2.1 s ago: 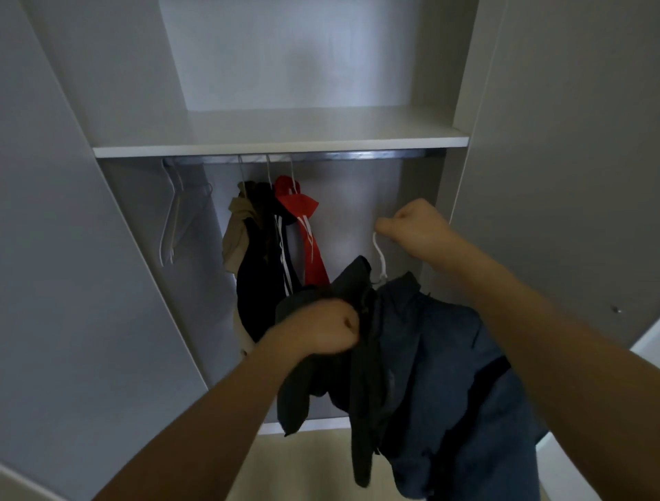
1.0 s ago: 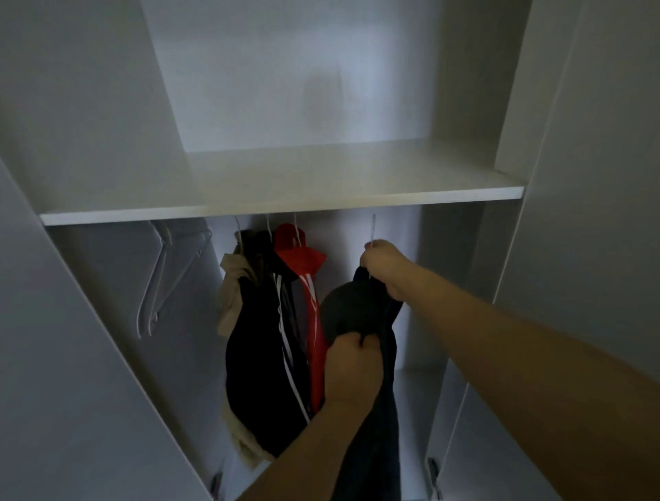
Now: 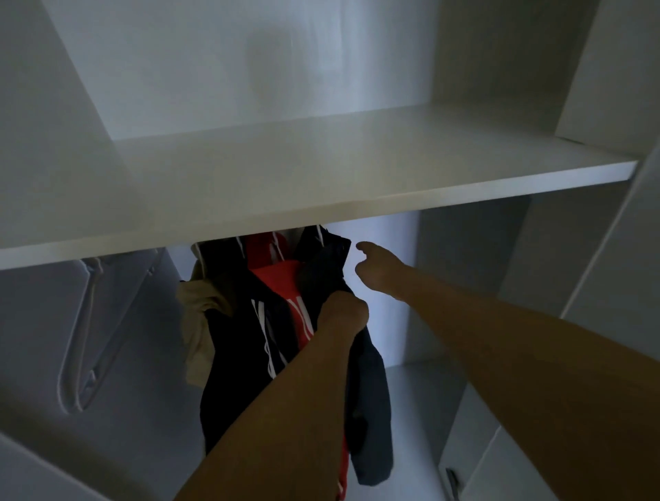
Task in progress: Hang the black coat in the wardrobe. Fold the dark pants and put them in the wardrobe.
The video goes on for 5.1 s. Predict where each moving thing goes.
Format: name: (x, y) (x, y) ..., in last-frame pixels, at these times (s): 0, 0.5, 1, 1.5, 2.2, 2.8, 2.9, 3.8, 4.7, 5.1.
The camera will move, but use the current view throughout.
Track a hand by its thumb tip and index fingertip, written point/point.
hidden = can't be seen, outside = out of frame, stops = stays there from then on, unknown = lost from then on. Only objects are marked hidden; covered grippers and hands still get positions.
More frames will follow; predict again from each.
left hand: (352, 304)/(356, 319) (421, 426)/(403, 388) outside unknown
right hand: (363, 266)/(361, 245) (567, 468)/(555, 392) unknown

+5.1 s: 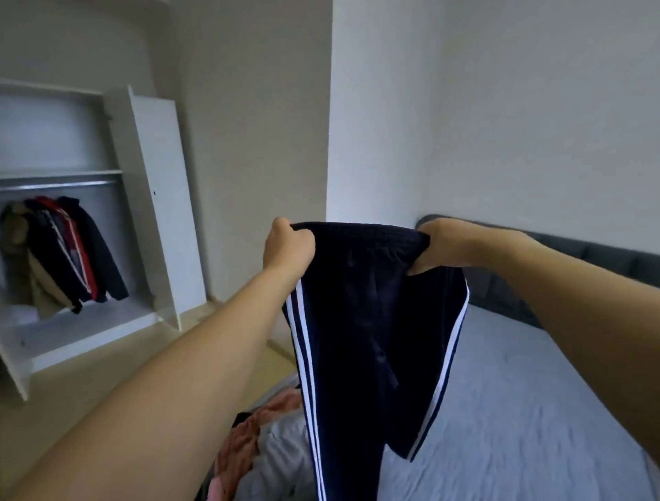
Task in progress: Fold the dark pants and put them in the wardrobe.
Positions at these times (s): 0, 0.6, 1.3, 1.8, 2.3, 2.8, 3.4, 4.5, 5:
dark navy pants with white stripes: (366, 356) (567, 443) outside outside outside outside outside outside outside
left hand: (296, 241)/(294, 229) (515, 184)/(507, 176) (533, 403)/(524, 392) (534, 395)/(536, 393) (525, 484)/(510, 469) (504, 474)/(494, 456) outside outside outside
right hand: (407, 275)/(414, 261) outside outside/(656, 467) (634, 437)/(622, 426) outside/(568, 495) outside/(582, 497) outside outside outside

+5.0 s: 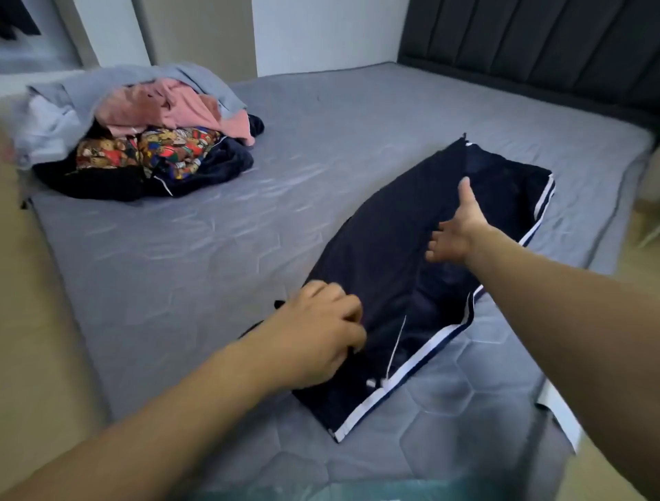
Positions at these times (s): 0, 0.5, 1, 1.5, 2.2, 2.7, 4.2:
dark navy pants with white stripes: (407, 279) (423, 294) (417, 296) (408, 293) (417, 267) (460, 242) (429, 266)
left hand: (342, 337)/(355, 345) (303, 335)/(307, 318) (324, 324)/(316, 307) (337, 428)/(307, 425) (471, 265)/(463, 243) (485, 241)/(471, 231) (412, 262)/(379, 243)
right hand: (451, 175)/(415, 220) (469, 276)/(474, 278) (462, 274)/(457, 292) (468, 276)/(468, 274) (481, 200)/(477, 209) (496, 166)/(494, 166) (463, 220)/(467, 205)

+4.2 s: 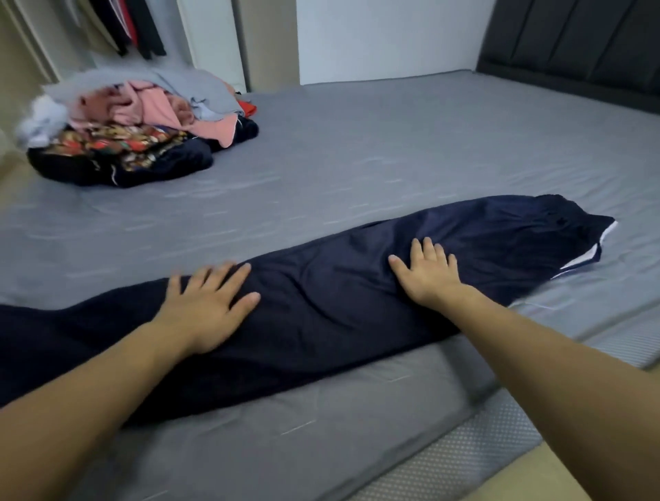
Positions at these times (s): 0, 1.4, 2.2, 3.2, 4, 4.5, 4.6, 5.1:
dark navy pants with white stripes: (315, 305) (362, 275) (471, 269) (275, 309) (347, 288) (350, 291) (350, 290) (224, 200)
left hand: (255, 293)/(248, 264) (320, 148)/(319, 152) (493, 205)/(470, 214) (144, 298)/(128, 302) (358, 204)/(349, 213) (345, 216)/(314, 201) (307, 234)/(260, 219) (155, 137)/(166, 160)
right hand: (391, 257)/(418, 239) (373, 234)/(383, 238) (584, 248)/(624, 239) (135, 386)/(149, 384) (440, 280)/(435, 288) (390, 253)/(407, 266) (384, 249)/(403, 259) (278, 177)/(273, 178)

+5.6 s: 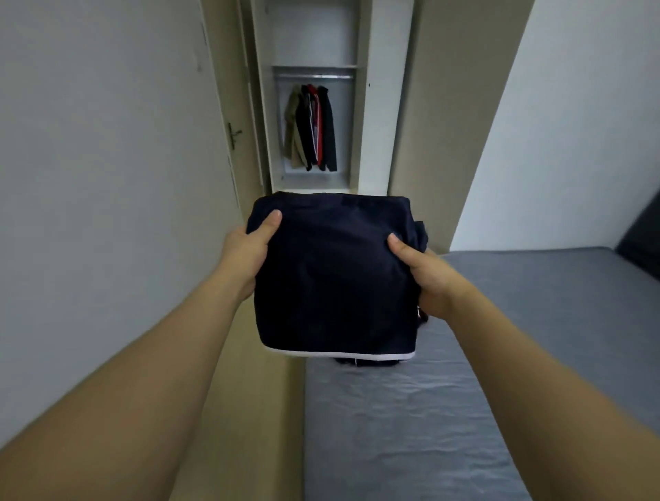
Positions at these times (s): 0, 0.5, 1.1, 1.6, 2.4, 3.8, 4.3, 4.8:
dark navy pants with white stripes: (336, 275) (172, 106) (206, 42) (251, 43) (297, 47) (291, 49) (288, 60) (289, 58)
left hand: (282, 210)/(281, 218) (128, 44)/(143, 73) (187, 16)/(191, 23) (240, 28)/(243, 30) (283, 37)/(284, 39) (279, 40)/(275, 40) (287, 61)/(283, 62) (288, 61)/(283, 62)
right hand: (386, 235)/(381, 238) (265, 82)/(271, 103) (258, 39)/(259, 47) (290, 43)/(296, 46) (317, 42)/(321, 41) (301, 44)/(304, 46) (296, 65)/(299, 65) (298, 60)/(297, 63)

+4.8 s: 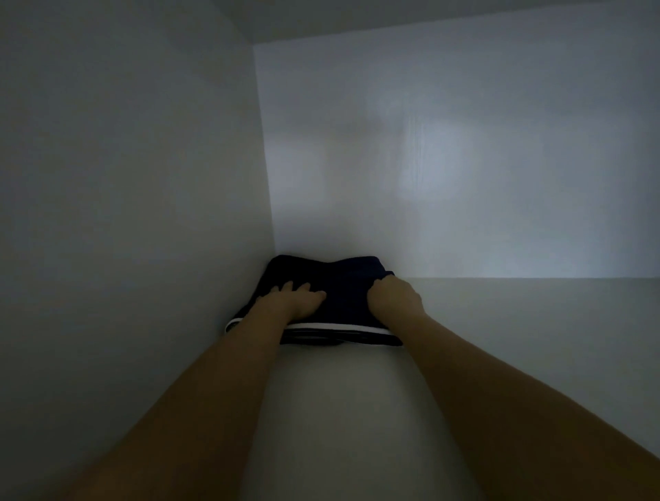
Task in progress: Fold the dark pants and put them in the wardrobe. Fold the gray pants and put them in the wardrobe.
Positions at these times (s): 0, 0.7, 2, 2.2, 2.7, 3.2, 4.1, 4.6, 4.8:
dark navy pants with white stripes: (328, 300) (340, 331) hidden hidden hidden hidden hidden hidden hidden
left hand: (324, 293)/(305, 284) (652, 310)/(591, 275) unknown
right hand: (379, 288)/(377, 297) outside unknown

